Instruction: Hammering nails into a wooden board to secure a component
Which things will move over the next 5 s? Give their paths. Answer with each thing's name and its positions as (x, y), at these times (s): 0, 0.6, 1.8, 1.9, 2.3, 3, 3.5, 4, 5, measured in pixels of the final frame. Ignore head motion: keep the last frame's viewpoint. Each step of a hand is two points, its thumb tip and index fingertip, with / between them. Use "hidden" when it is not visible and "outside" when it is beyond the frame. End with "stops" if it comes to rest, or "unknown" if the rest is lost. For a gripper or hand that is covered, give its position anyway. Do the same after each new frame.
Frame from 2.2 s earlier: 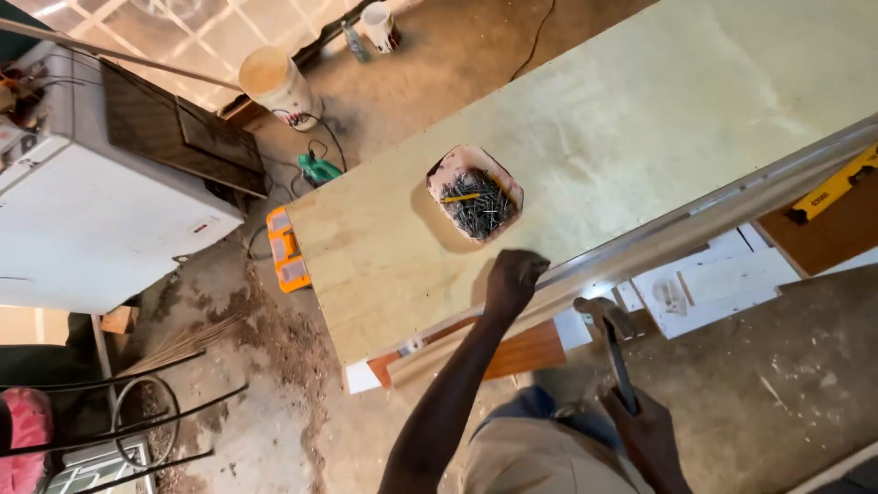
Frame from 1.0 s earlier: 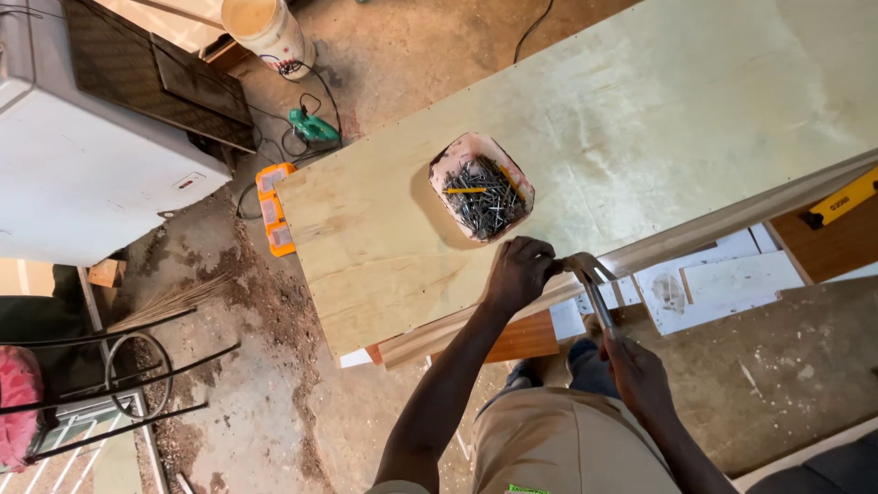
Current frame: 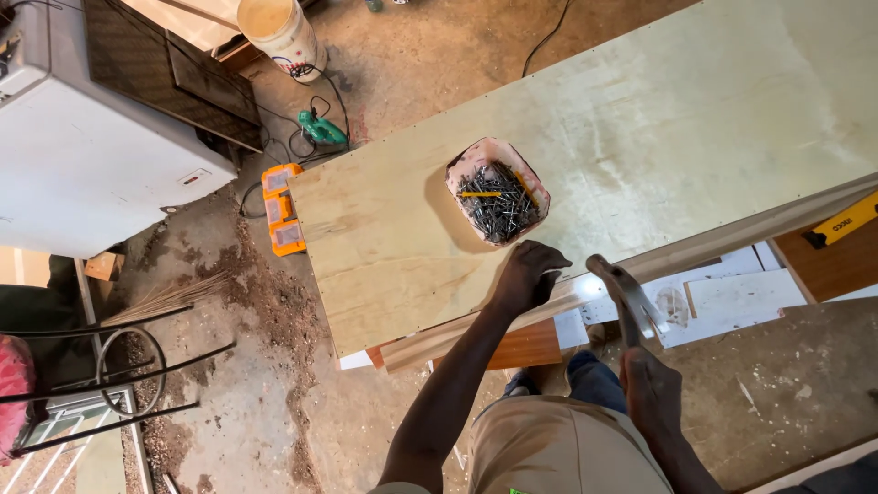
claw hammer with steel shaft: (628, 316) (597, 313) (684, 369) (690, 374) (690, 371) (706, 388) (689, 385) (680, 391) outside
left hand: (558, 272)/(570, 267) (543, 269)/(565, 251) (487, 181)/(504, 166) (489, 177)/(498, 170) (492, 177)/(490, 174) (501, 173)/(500, 171) (507, 250)/(500, 226) (558, 297)/(557, 295) (825, 348)/(812, 350)
right hand: (633, 354)/(634, 389) (605, 334)/(610, 375) unknown

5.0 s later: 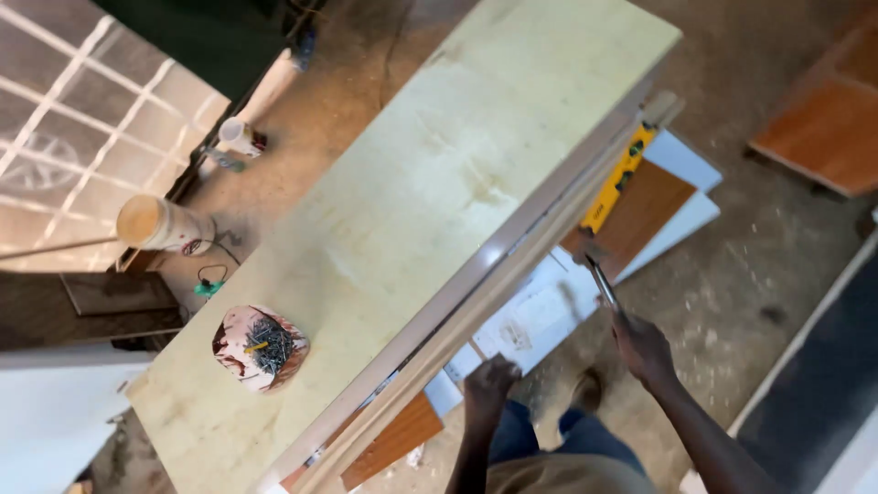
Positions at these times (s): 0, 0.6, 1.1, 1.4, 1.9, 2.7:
claw hammer with steel shaft: (602, 283) (536, 137) (555, 134) (565, 140) (555, 116) (552, 117)
left hand: (515, 372)/(514, 374) (458, 306)/(459, 307) (507, 128)/(507, 125) (517, 119)/(515, 119) (518, 122)/(514, 123) (505, 131)/(506, 112)
right hand: (615, 306)/(622, 346) (545, 148)/(561, 187) (565, 147)/(570, 190) (577, 152)/(580, 194) (566, 131)/(570, 162) (564, 130)/(578, 167)

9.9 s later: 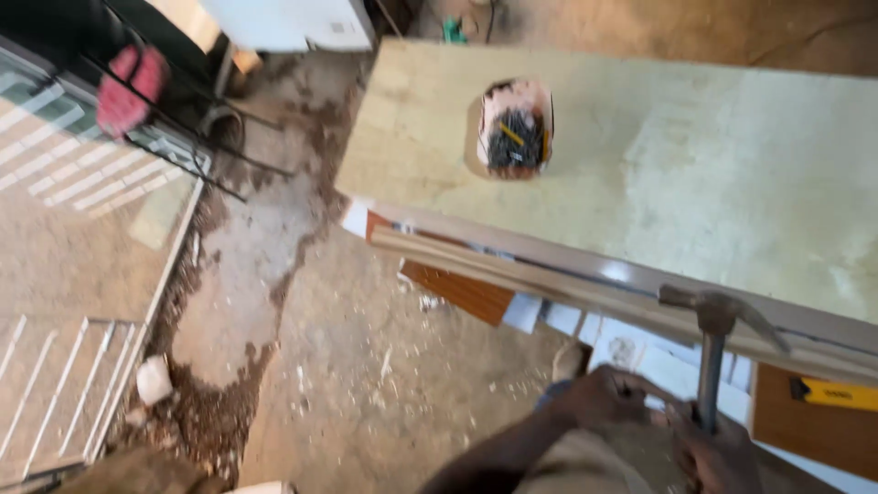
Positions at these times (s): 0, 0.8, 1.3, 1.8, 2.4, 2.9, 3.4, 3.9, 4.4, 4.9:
claw hammer with steel shaft: (712, 360) (562, 209) (574, 96) (701, 143) (538, 218) (497, 199) (503, 203) (493, 190) (505, 214) (507, 219)
pink plastic container of nails: (516, 129) (516, 129) (508, 117) (603, 163) (610, 169) stops
left hand: (659, 413)/(671, 397) (451, 275)/(452, 274) (487, 190)/(487, 186) (499, 174)/(499, 175) (496, 174)/(497, 173) (482, 161)/(487, 164) (488, 173)/(491, 173) (488, 183)/(491, 177) (492, 159)/(494, 159) (501, 171)/(503, 173)
right hand: (668, 397)/(679, 417) (528, 237)/(544, 256) (536, 144)/(546, 149) (645, 168)/(653, 187) (515, 243)/(504, 263) (487, 212)/(485, 250) (496, 225)/(480, 257) (487, 210)/(472, 248) (500, 230)/(476, 258) (500, 235)/(475, 264)

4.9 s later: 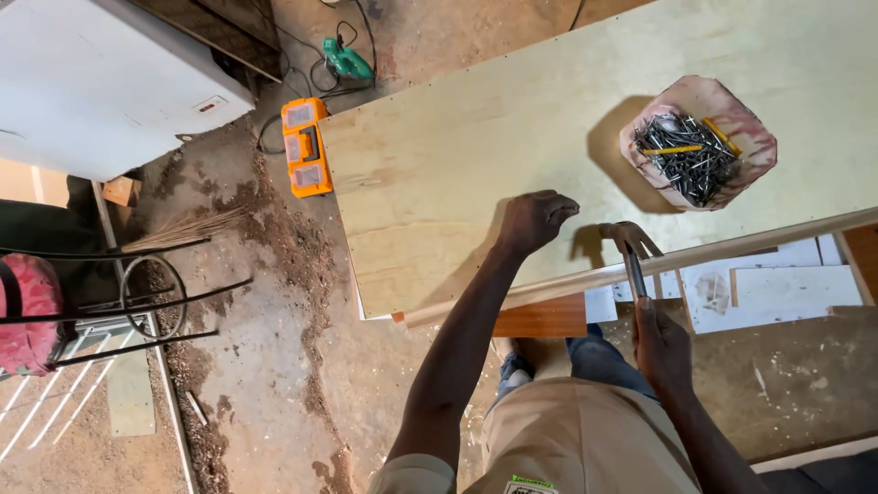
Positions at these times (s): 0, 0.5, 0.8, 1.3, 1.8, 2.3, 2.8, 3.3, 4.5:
claw hammer with steel shaft: (635, 270) (610, 251) (611, 249) (606, 251) (603, 249) (617, 237) (622, 231) (620, 248) (654, 258)
left hand: (574, 209)/(576, 209) (574, 213)/(574, 212) (573, 213)/(573, 210) (570, 213)/(572, 211) (548, 207)/(559, 202) (533, 207)/(551, 201) (527, 202)/(540, 193) (559, 275)/(557, 236) (592, 282)/(596, 277)
right hand: (644, 296)/(629, 339) (624, 280)/(618, 321) (631, 280)/(622, 322) (619, 278)/(616, 316) (613, 277)/(620, 312) (628, 268)/(626, 300) (638, 260)/(632, 291) (610, 277)/(611, 306) (621, 305)/(620, 310)

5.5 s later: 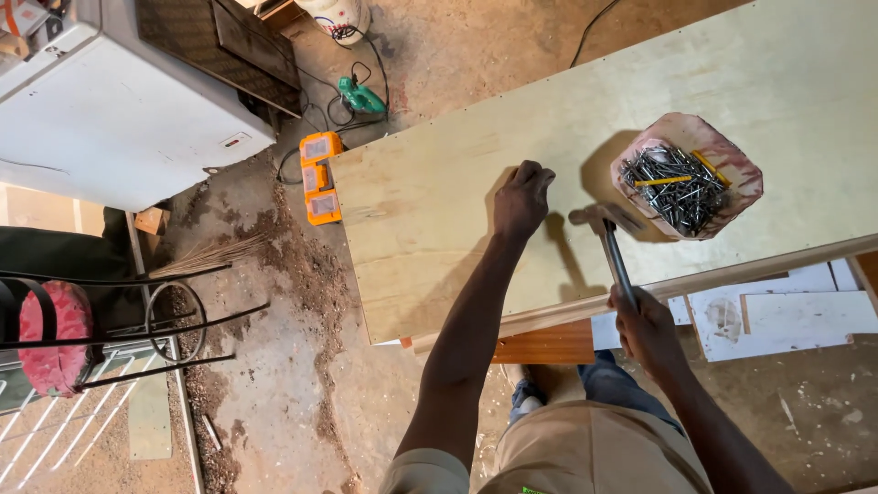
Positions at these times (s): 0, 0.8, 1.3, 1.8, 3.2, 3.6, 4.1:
claw hammer with steel shaft: (613, 254) (594, 200) (586, 208) (581, 200) (591, 190) (611, 211) (628, 290)
left hand: (549, 179)/(550, 178) (550, 177)/(548, 180) (551, 180)/(544, 183) (536, 182)/(539, 163) (527, 183)/(533, 174) stops
right hand: (614, 289)/(610, 311) (604, 230)/(602, 263) (595, 231)/(607, 269) (588, 225)/(601, 261) (601, 216)/(604, 257) (621, 241)/(618, 288) (642, 315)/(664, 351)

